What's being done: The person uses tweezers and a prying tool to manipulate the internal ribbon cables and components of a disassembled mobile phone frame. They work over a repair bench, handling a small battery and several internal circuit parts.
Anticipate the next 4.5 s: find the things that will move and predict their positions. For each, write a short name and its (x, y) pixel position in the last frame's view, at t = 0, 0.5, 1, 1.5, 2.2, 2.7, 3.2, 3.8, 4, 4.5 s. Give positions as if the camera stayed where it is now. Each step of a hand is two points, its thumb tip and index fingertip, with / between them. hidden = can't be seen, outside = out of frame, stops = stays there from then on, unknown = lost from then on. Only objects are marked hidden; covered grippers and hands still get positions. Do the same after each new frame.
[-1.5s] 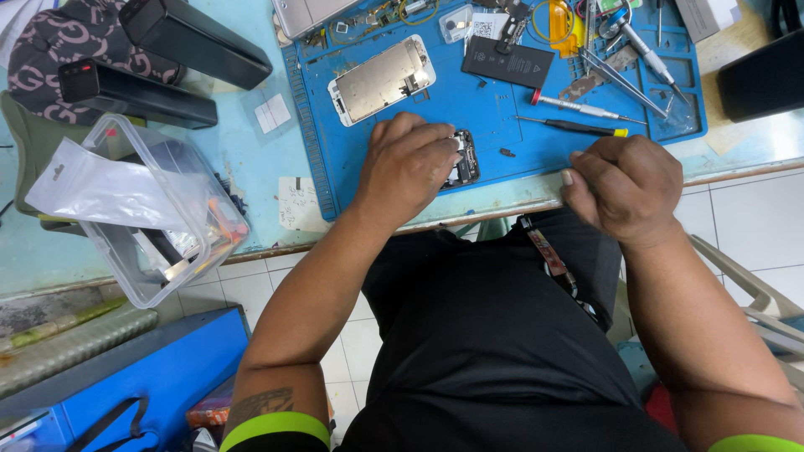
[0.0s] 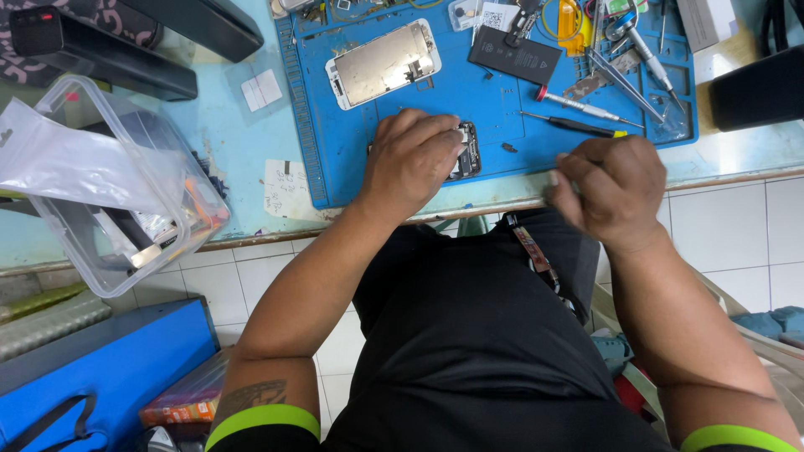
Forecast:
small silver metal shield plate: (462, 134) (462, 134) (464, 133) (462, 136) hidden hidden (444, 133) (442, 139) (441, 140) (439, 145)
left hand: (460, 150)/(461, 138) (459, 152)/(462, 136) (461, 151)/(462, 137) (460, 153)/(463, 139) (452, 149)/(458, 140) (444, 156)/(459, 140) (438, 146)/(453, 117) (446, 146)/(450, 133) (441, 147)/(448, 134) (440, 141)/(445, 128)
right hand: (552, 169)/(563, 164) (506, 178)/(515, 167) (506, 177)/(514, 168) (504, 178)/(511, 169) (502, 173)/(510, 164) (501, 176)/(509, 165) (503, 178)/(514, 159) (506, 176)/(510, 165) (507, 180)/(513, 169) (514, 176)/(522, 164)

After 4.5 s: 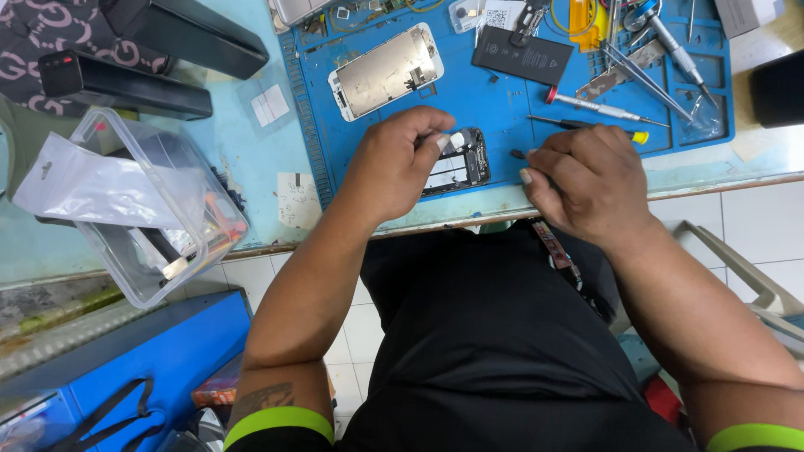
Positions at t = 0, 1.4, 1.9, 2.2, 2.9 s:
small silver metal shield plate: (443, 142) (463, 135) (465, 137) (466, 138) (472, 139)
left hand: (443, 139)/(449, 123) (460, 152)/(464, 124) (458, 150)/(465, 127) (454, 147)/(470, 129) (463, 154)/(480, 137)
right hand: (525, 172)/(533, 160) (519, 172)/(529, 162) (518, 175)/(528, 165) (516, 176)/(528, 166) (498, 192)/(498, 152)

